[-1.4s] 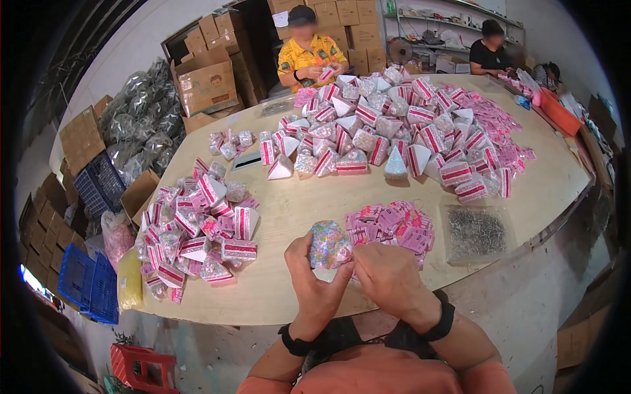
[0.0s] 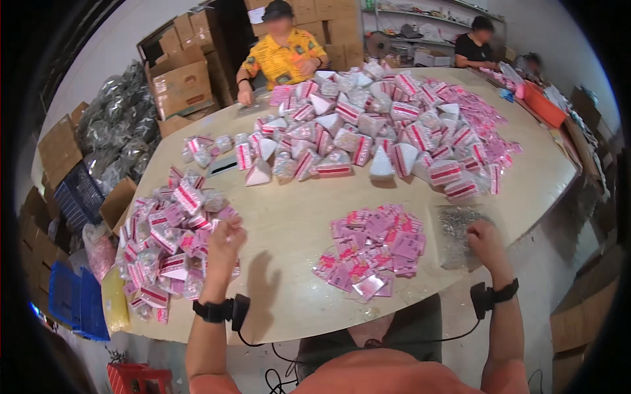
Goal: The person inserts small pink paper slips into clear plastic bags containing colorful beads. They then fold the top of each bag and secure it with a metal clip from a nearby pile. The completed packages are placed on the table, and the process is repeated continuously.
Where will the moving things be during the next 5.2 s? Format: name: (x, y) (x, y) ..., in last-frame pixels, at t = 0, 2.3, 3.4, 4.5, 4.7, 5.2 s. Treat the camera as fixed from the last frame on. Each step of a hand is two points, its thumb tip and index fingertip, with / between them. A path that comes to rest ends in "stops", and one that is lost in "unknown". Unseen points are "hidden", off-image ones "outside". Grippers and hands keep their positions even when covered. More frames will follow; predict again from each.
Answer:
pink paper tag: hidden hidden (344, 245) (367, 279) (374, 283) (392, 299)
left hand: (242, 232)/(238, 222) (334, 276)/(333, 263) (354, 263)/(349, 247) (355, 263)/(358, 262) (362, 274)/(359, 259) (385, 270)/(381, 270)
right hand: (470, 238)/(468, 233) (473, 226)/(472, 223) (428, 276)/(428, 276) (402, 262)/(400, 262) (401, 260)/(399, 259) (394, 267)/(389, 269)

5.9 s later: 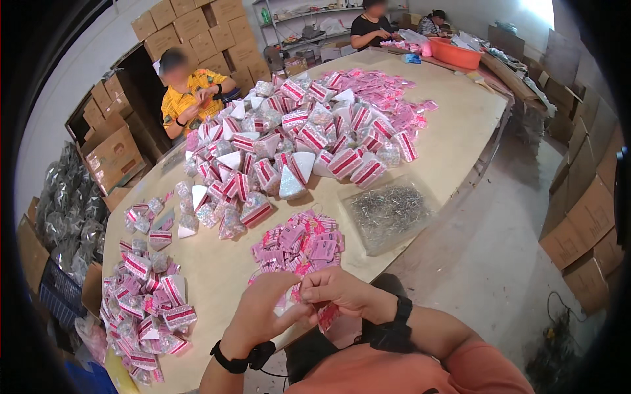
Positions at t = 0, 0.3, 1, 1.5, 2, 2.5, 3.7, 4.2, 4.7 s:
wrapped cake-slice toy with sprinkles: (368, 172) (368, 172) (368, 172) (368, 172) (342, 166) (311, 158) (244, 272) (238, 276) (240, 278)
pink paper tag: (325, 314) hidden hidden hidden hidden hidden (265, 301) stops
left hand: (306, 308)/(299, 282) (301, 306)/(292, 303) (315, 279)/(312, 294) (364, 172)/(356, 161) (380, 170)/(370, 155) (290, 153)/(291, 154) (254, 293)/(233, 268) (252, 297)/(225, 272) (254, 299)/(222, 274)
right hand: (303, 291)/(306, 299) (304, 303)/(298, 295) (321, 292)/(323, 283) (374, 270)/(371, 266) (395, 263)/(393, 262) (394, 241)/(393, 241) (273, 294)/(267, 285) (267, 294)/(260, 286) (269, 297)/(264, 290)

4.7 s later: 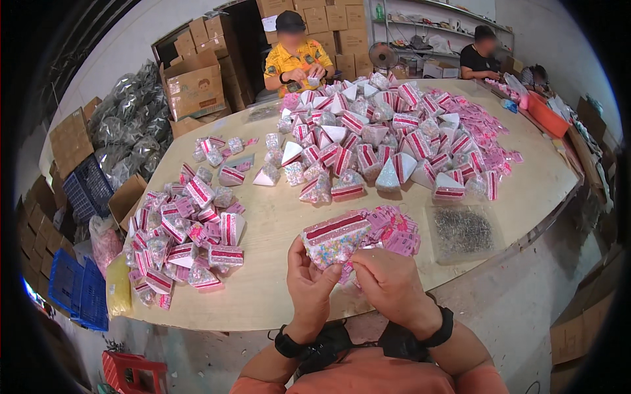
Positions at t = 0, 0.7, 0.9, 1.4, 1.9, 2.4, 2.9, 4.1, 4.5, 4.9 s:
wrapped cake-slice toy with sprinkles: (335, 239) (337, 242) (338, 240) (339, 242) (315, 246) (170, 203) (230, 232) stops
pink paper tag: (346, 273) (363, 280) (362, 279) (363, 277) (344, 282) hidden hidden hidden hidden hidden
pink paper tag: hidden hidden hidden hidden hidden hidden (325, 258) (350, 253) (347, 243) (347, 255)
left hand: (340, 265)/(310, 231) (346, 270)/(306, 233) (346, 269)/(305, 233) (349, 267)/(312, 234) (319, 258)/(297, 237) (183, 207)/(159, 196) (328, 264)/(323, 250) (352, 256)/(343, 251) (343, 243)/(343, 246) (347, 247)/(345, 251)
right hand: (358, 267)/(356, 259) (364, 264)/(361, 263) (364, 263)/(362, 263) (366, 262)/(366, 244) (351, 263)/(350, 241) (457, 241)/(454, 235) (453, 249)/(453, 245) (456, 237)/(455, 237) (460, 231)/(455, 226) (462, 231)/(460, 229)

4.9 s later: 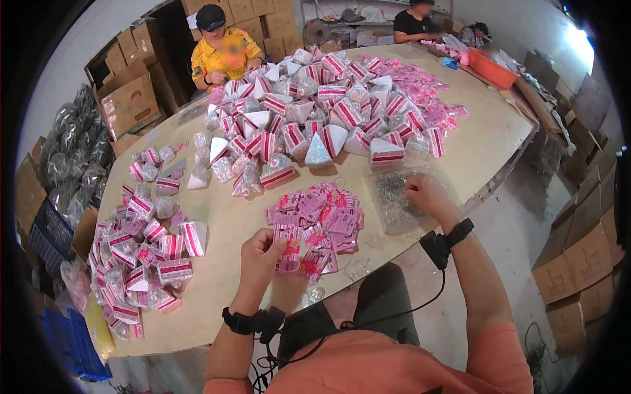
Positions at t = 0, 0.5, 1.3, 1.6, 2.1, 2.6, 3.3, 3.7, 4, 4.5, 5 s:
pink paper tag: (287, 244) (289, 247) (278, 235) (273, 233) (267, 237) (276, 239) (306, 274) (274, 249) (308, 288) (324, 296) (328, 297)
left hand: (284, 237)/(284, 241) (286, 241)/(288, 241) (275, 235)/(275, 231) (268, 236)/(268, 232) (259, 241)/(259, 234) (274, 242)/(273, 238) (299, 266)/(295, 262) (271, 258)/(271, 261) (289, 262)/(286, 265) (298, 282)/(300, 252) (293, 277)/(288, 272)
right hand: (410, 195)/(408, 193) (416, 190)/(413, 185) (402, 182)/(397, 184) (338, 234)/(334, 236) (313, 253)/(310, 247) (306, 263)/(307, 251) (307, 273)/(304, 260) (303, 258)/(293, 243) (297, 253)/(293, 258) (299, 267)/(303, 273) (297, 273)/(299, 275)

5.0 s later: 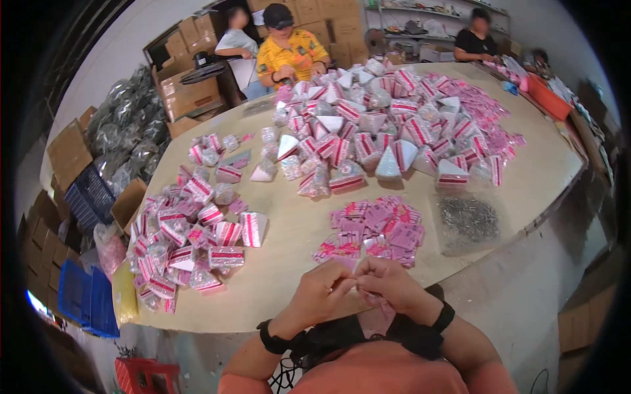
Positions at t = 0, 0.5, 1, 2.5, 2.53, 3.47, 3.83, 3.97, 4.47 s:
wrapped cake-slice toy with sprinkles: (452, 174) (452, 174) (452, 174) (374, 202) (372, 208) (302, 227) (289, 235) (288, 234) (277, 235)
pink paper tag: (382, 306) (384, 287) (385, 268) (369, 268) (367, 272) (329, 266) (320, 271) (318, 272) (310, 268)
left hand: (352, 282)/(348, 277) (357, 268)/(354, 277) (388, 240)/(383, 246) (340, 186)/(371, 182) (339, 191)/(371, 187) (299, 248)/(299, 206) (284, 259)/(291, 213) (283, 260)/(290, 213) (286, 265)/(276, 214)
right hand: (357, 279)/(358, 280) (362, 281)/(365, 271) (396, 269)/(395, 260) (404, 275)/(400, 271) (404, 276)/(400, 272) (341, 261)/(339, 246) (324, 266)/(318, 253) (322, 266)/(316, 253) (319, 269)/(309, 256)

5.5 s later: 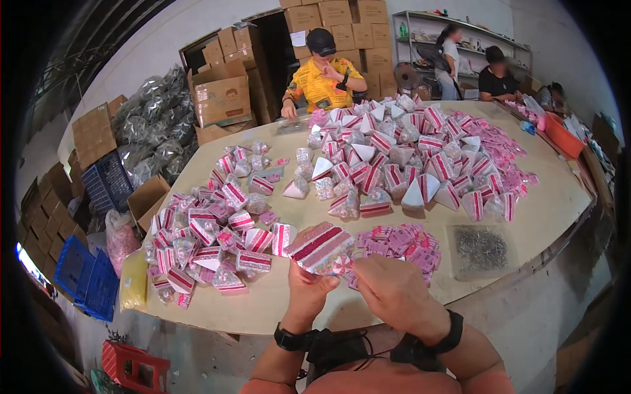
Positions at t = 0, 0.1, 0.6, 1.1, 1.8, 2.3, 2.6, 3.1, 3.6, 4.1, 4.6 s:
wrapped cake-slice toy with sprinkles: (321, 248) (323, 251) (321, 250) (320, 252) (325, 255) (326, 259) (326, 261) (330, 261) (335, 261) (340, 261) (348, 264)
left hand: (339, 280)/(314, 232) (339, 280)/(316, 232) (336, 278)/(313, 235) (338, 282)/(312, 237) (320, 273)/(322, 239) (322, 274)/(320, 234) (322, 274)/(322, 237) (327, 270)/(328, 238) (335, 271)/(330, 238) (332, 274)/(340, 241) (336, 277)/(350, 247)
right hand: (363, 279)/(359, 271) (361, 278)/(358, 269) (358, 279)/(354, 271) (359, 281)/(356, 272) (354, 278)/(350, 270) (348, 281)/(349, 276) (346, 278)/(350, 274) (350, 278)/(353, 272) (357, 279)/(355, 272) (354, 268)/(353, 263) (358, 261)/(356, 255)

